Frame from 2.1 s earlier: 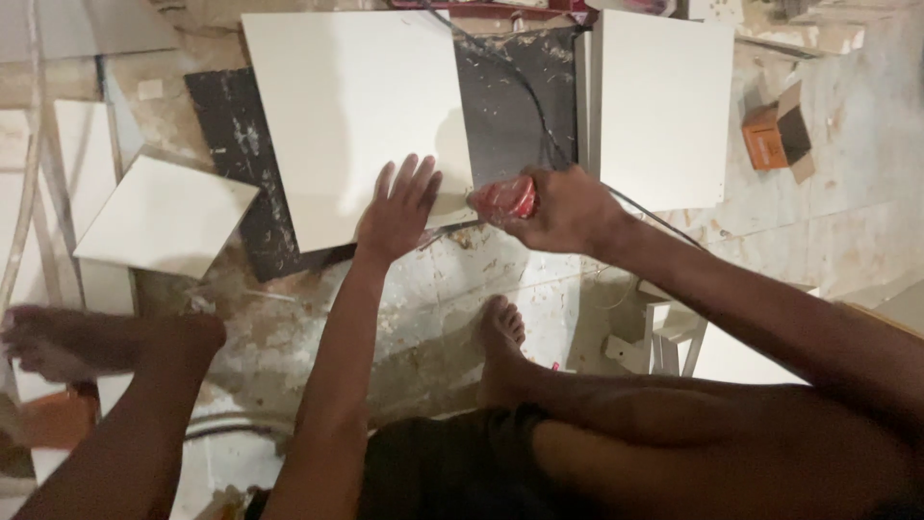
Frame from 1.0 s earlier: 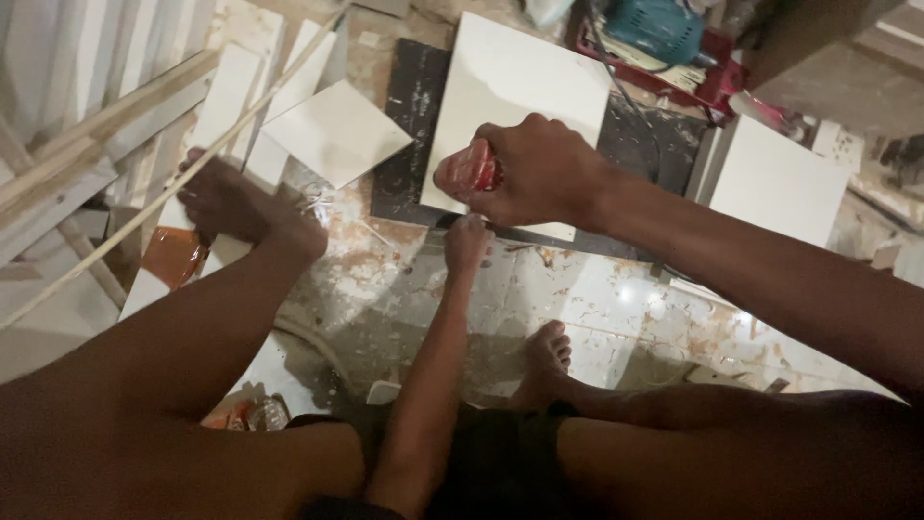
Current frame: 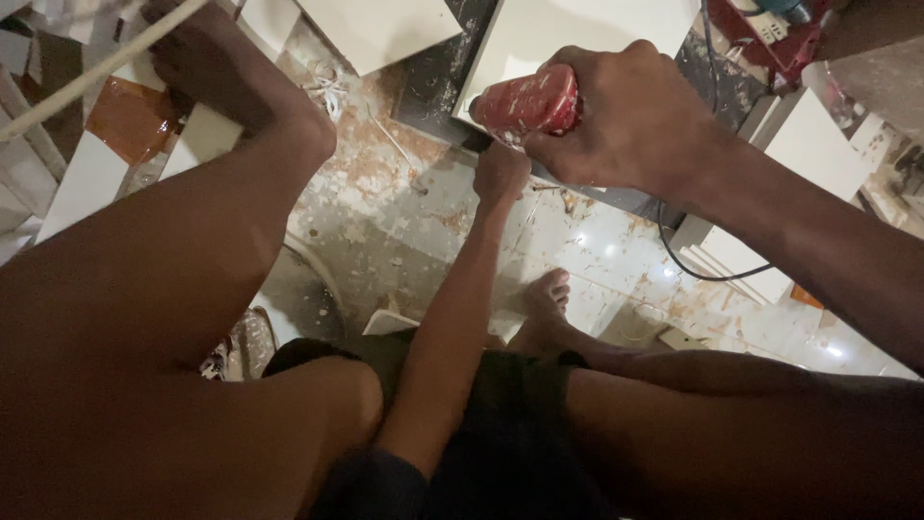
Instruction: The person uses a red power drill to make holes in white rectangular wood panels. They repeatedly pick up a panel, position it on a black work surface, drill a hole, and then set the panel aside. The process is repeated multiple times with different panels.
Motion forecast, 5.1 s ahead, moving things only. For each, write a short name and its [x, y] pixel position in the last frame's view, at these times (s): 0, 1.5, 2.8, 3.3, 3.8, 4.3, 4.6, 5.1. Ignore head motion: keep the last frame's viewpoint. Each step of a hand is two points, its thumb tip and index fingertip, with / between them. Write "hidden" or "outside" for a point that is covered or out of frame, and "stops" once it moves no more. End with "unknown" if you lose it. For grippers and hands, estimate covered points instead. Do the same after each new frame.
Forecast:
red power drill: [528, 105] [702, 106] [583, 116] [541, 57] outside [848, 6] outside outside
left hand: [520, 146]/[518, 157] [536, 149]/[513, 147] [520, 154]/[527, 144] [523, 145]/[515, 155] [524, 152]/[517, 155] [518, 150]/[517, 152] [509, 156]/[515, 138] [475, 105]/[454, 130]
right hand: [531, 135]/[573, 111] [516, 131]/[508, 78] [527, 121]/[545, 82] [515, 119]/[526, 76] [511, 111]/[510, 61] [529, 101]/[534, 55] [767, 100]/[750, 30] [758, 218]/[742, 196]

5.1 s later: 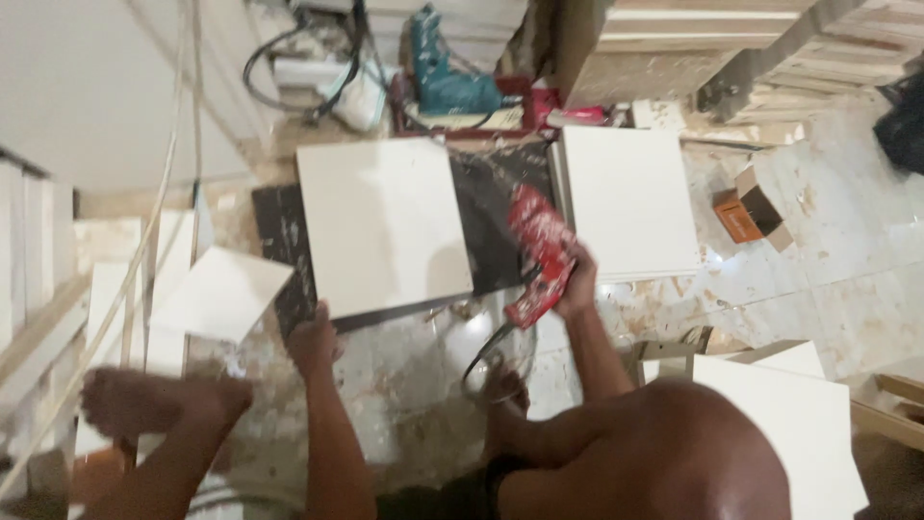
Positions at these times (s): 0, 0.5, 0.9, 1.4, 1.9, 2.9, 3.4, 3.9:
red power drill: [540, 246] [541, 257] [536, 260] [533, 265] [531, 267] [530, 295] stops
white wood panels: [384, 227] [384, 227] [384, 227] [384, 227] [384, 227] [428, 194] [588, 210] [676, 212]
left hand: [322, 305]/[327, 326] [308, 299]/[302, 314] [304, 303]/[308, 304] [319, 300]/[311, 301] [325, 309]/[316, 301] unknown
right hand: [563, 242]/[547, 233] [559, 264]/[541, 261] [562, 265]/[538, 257] [563, 266]/[528, 260] [552, 281]/[539, 292] [446, 265]/[449, 276] [639, 256]/[629, 274] [774, 254]/[751, 270]

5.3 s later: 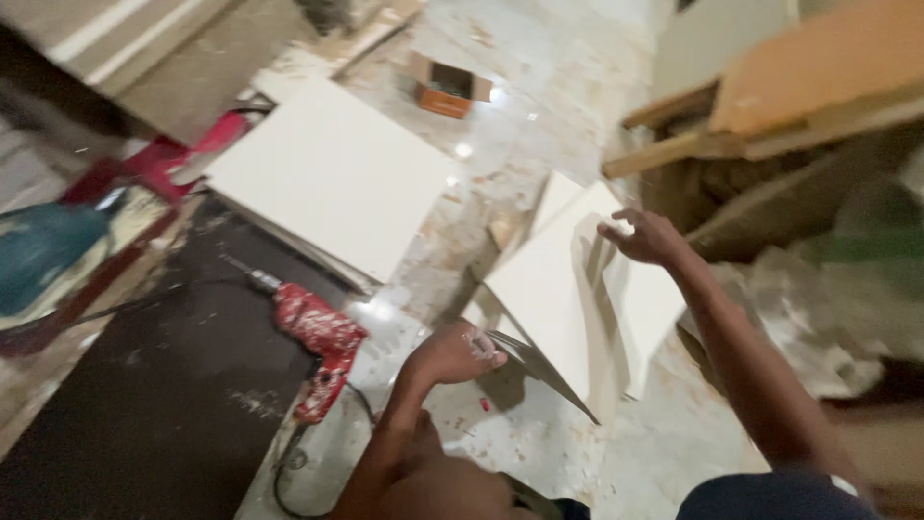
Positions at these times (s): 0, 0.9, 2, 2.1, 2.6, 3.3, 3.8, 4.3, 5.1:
pair of white wood panels: [563, 296] [576, 305] [481, 267] [366, 300] outside outside outside outside outside
left hand: [500, 357]/[489, 355] [552, 383]/[510, 354] [369, 381]/[317, 321] [248, 425]/[171, 383] outside outside outside outside outside
right hand: [598, 229]/[609, 219] [606, 231]/[621, 217] [567, 171]/[545, 190] [486, 175]/[478, 188] [214, 367]/[213, 335] [212, 367]/[211, 358] [225, 411]/[231, 381] [262, 400]/[255, 384] outside

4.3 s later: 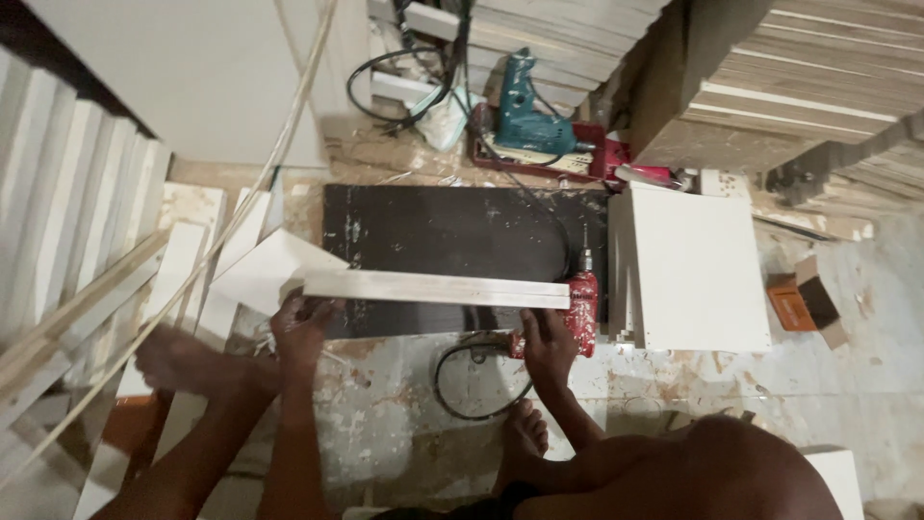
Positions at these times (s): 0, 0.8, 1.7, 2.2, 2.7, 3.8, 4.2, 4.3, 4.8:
pair of white wood panels: [436, 292] [417, 303] [433, 258] [438, 255] stops
left hand: [338, 303]/[323, 292] [334, 296]/[322, 295] [376, 299]/[367, 294] [383, 286]/[362, 283] [379, 273]/[357, 265] [359, 330]/[355, 321] [380, 336]/[360, 302] [404, 334]/[395, 295] [507, 324]/[509, 321]
right hand: [529, 313]/[536, 302] [493, 325]/[503, 260] [487, 234]/[509, 243] [482, 237]/[505, 248] [481, 223]/[513, 217] [507, 329]/[514, 329] [562, 343]/[575, 342] [582, 345]/[577, 353] [600, 316]/[568, 310]

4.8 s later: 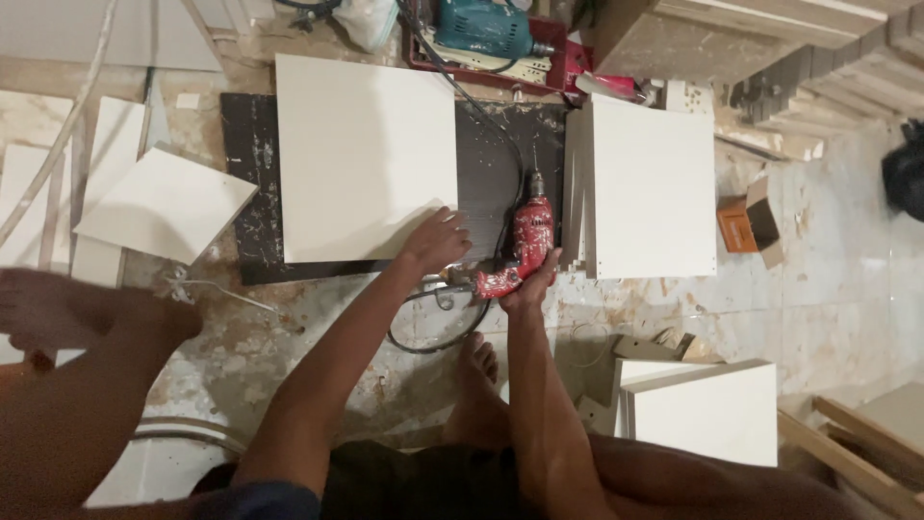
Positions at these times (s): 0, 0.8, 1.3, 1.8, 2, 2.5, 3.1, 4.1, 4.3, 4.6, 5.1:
red power drill: [528, 243] [717, 116] [443, 269] [453, 266] [453, 265] [443, 252] [426, 230] [416, 235] [420, 227] [423, 225] [425, 214]
left hand: [458, 253]/[461, 249] [430, 263]/[443, 210] [401, 261]/[406, 212] [397, 260]/[405, 212] stops
right hand: [557, 241]/[523, 235] [785, 103]/[729, 76] [475, 273]/[490, 224] [482, 267]/[496, 220] [487, 267]/[495, 220] [470, 267]/[499, 219] [479, 269]/[485, 226] [479, 259]/[480, 222] [481, 253]/[485, 213] [482, 249]/[485, 211] [479, 244]/[486, 210]

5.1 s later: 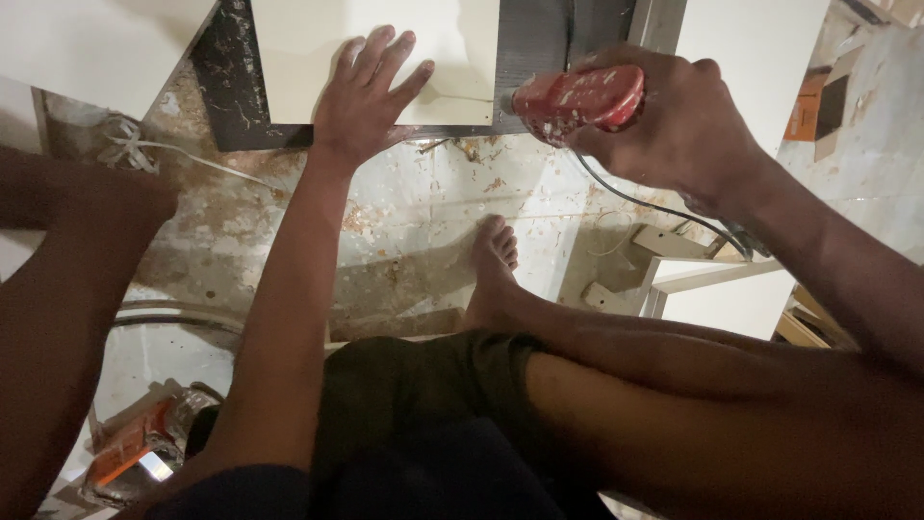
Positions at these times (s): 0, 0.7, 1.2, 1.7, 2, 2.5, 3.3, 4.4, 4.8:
red power drill: [580, 101] [543, 100] [549, 104] [671, 52] [520, 31] [230, 147] [236, 136] [235, 132] [220, 120]
left hand: [408, 134]/[429, 63] [406, 132]/[429, 59] [426, 129]/[435, 65] [481, 153]/[462, 68] [492, 152]/[490, 147] [357, 115]/[361, 115] [359, 114]/[353, 115] [364, 128]/[369, 137] [360, 122]/[360, 115]
right hand: [563, 132]/[575, 77] [543, 133]/[547, 77] [530, 131]/[551, 97] [632, 106]/[654, 50] [481, 106]/[505, 11] [247, 199]/[220, 106] [261, 179]/[225, 95] [240, 176]/[233, 91] [235, 166]/[228, 101]

